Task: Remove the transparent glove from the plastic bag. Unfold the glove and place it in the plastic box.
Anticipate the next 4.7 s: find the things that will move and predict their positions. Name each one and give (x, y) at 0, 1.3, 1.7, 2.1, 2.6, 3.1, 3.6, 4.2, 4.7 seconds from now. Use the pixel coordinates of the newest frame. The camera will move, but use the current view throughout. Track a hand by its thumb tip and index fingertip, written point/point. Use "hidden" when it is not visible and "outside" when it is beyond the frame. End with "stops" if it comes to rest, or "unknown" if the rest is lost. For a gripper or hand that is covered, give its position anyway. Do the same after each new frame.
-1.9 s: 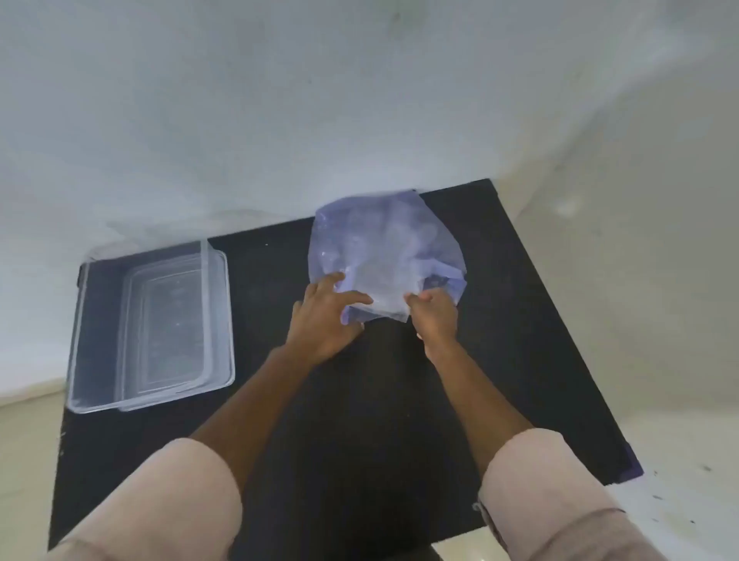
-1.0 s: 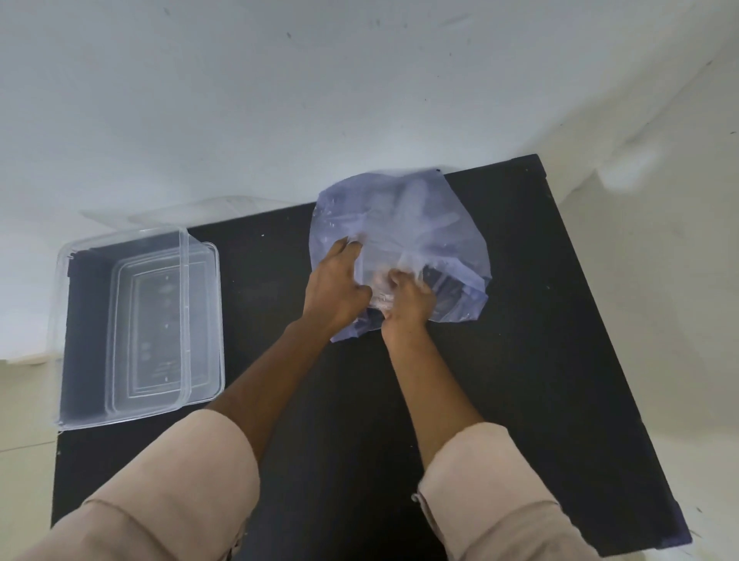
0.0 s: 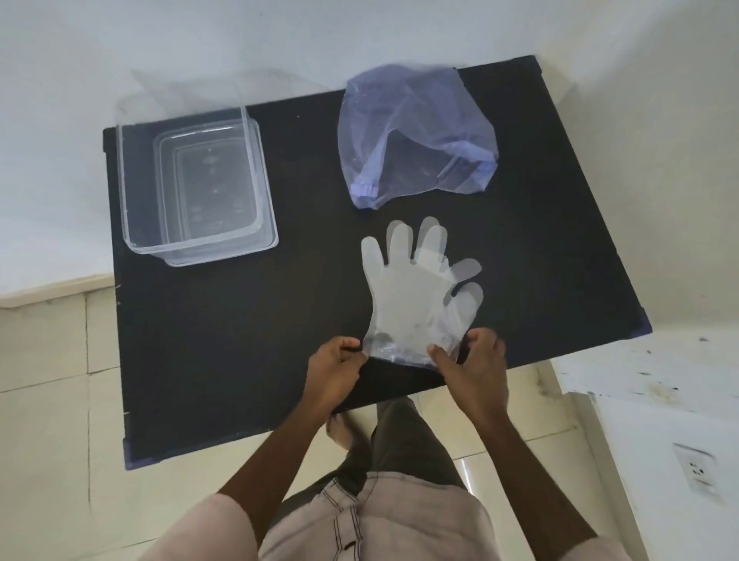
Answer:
transparent plastic glove: (410, 295) (413, 293) (414, 293) (414, 292) (415, 293) (417, 285) (426, 271) (483, 235) (484, 214)
left hand: (359, 350)/(359, 347) (360, 333)/(366, 345) (370, 332)/(368, 344) (356, 333)/(372, 330) (379, 336)/(377, 350) (401, 367)/(397, 336) (419, 389)/(405, 336) (442, 249)/(429, 188) (462, 158)/(459, 158)
right hand: (431, 346)/(465, 334) (386, 359)/(400, 342) (384, 361)/(398, 347) (386, 359)/(399, 347) (376, 365)/(399, 343) (408, 328)/(412, 326) (428, 297)/(430, 295) (503, 188)/(500, 201) (564, 191)/(584, 76)

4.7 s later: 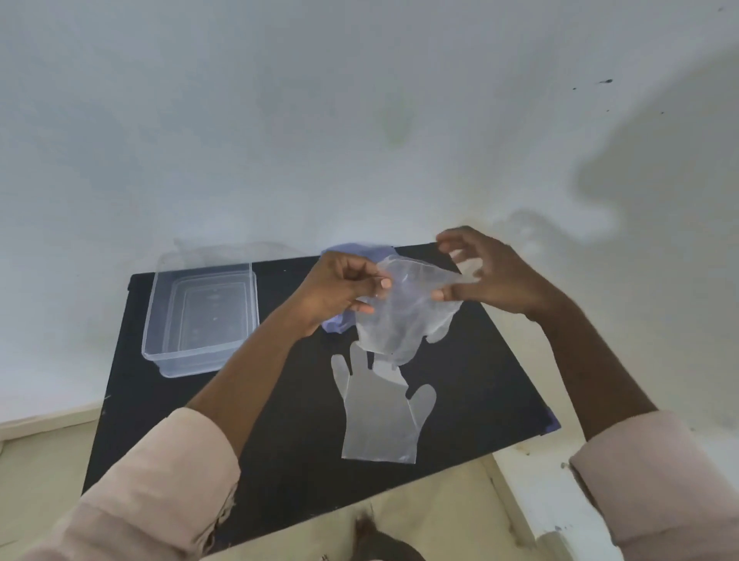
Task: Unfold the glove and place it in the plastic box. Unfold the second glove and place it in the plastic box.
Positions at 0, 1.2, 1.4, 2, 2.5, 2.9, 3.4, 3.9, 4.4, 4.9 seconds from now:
transparent plastic glove: (402, 310) (332, 267) (309, 277) (192, 240) (197, 248) (211, 293) (215, 319) (214, 325) stops
left hand: (387, 282)/(387, 284) (304, 213)/(312, 226) (267, 208)/(279, 222) (150, 189)/(159, 196) (166, 256)/(174, 268) (183, 310)/(186, 320) (185, 332)/(180, 327) (184, 329)/(177, 321) (289, 300)/(293, 296) (353, 404)/(360, 403)
right hand: (434, 296)/(435, 251) (365, 220)/(363, 228) (331, 213)/(329, 219) (210, 192)/(206, 196) (218, 255)/(220, 262) (231, 312)/(232, 312) (233, 327)/(234, 331) (233, 328)/(234, 318) (309, 304)/(304, 300) (396, 419)/(396, 412)

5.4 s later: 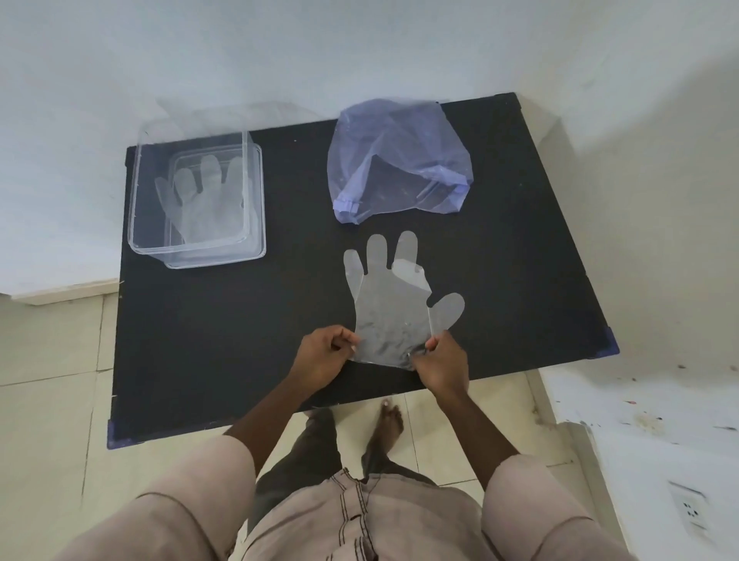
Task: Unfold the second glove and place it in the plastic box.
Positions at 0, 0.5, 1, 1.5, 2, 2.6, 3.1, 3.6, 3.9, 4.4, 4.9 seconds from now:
transparent plastic glove: (390, 310) (392, 310) (391, 300) (389, 292) (386, 289) (300, 201) (205, 130) (161, 79) (123, 66) (141, 66) (195, 174)
left hand: (348, 347)/(357, 347) (360, 363)/(362, 347) (379, 367)/(374, 329) (374, 324)/(371, 314) (356, 287)/(358, 287) (250, 145)/(252, 145) (123, 49)/(131, 49) (84, 29)/(88, 25) outside (113, 123)/(121, 127) (175, 209)/(176, 216)
right hand: (413, 355)/(426, 349) (414, 354)/(444, 341) (408, 334)/(414, 332) (405, 347)/(428, 300) (418, 282)/(416, 283) (336, 138)/(327, 142) (216, 40)/(208, 34) (183, 20)/(163, 19) outside (183, 110)/(187, 118) (229, 200)/(227, 204)

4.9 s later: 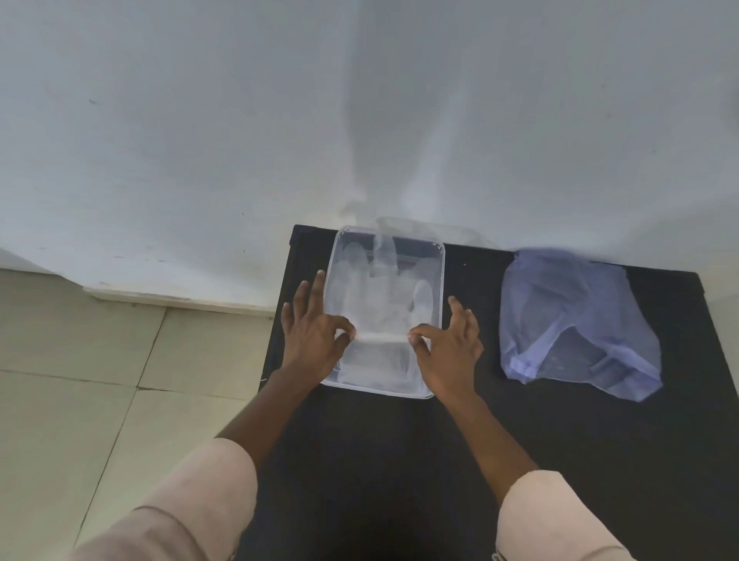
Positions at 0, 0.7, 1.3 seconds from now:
transparent plastic glove: (382, 295) (380, 322) (373, 325)
left hand: (355, 330)/(351, 335) (350, 351)/(348, 343) (339, 299)/(340, 290)
right hand: (415, 337)/(410, 339) (420, 353)/(415, 364) (397, 327)/(392, 309)

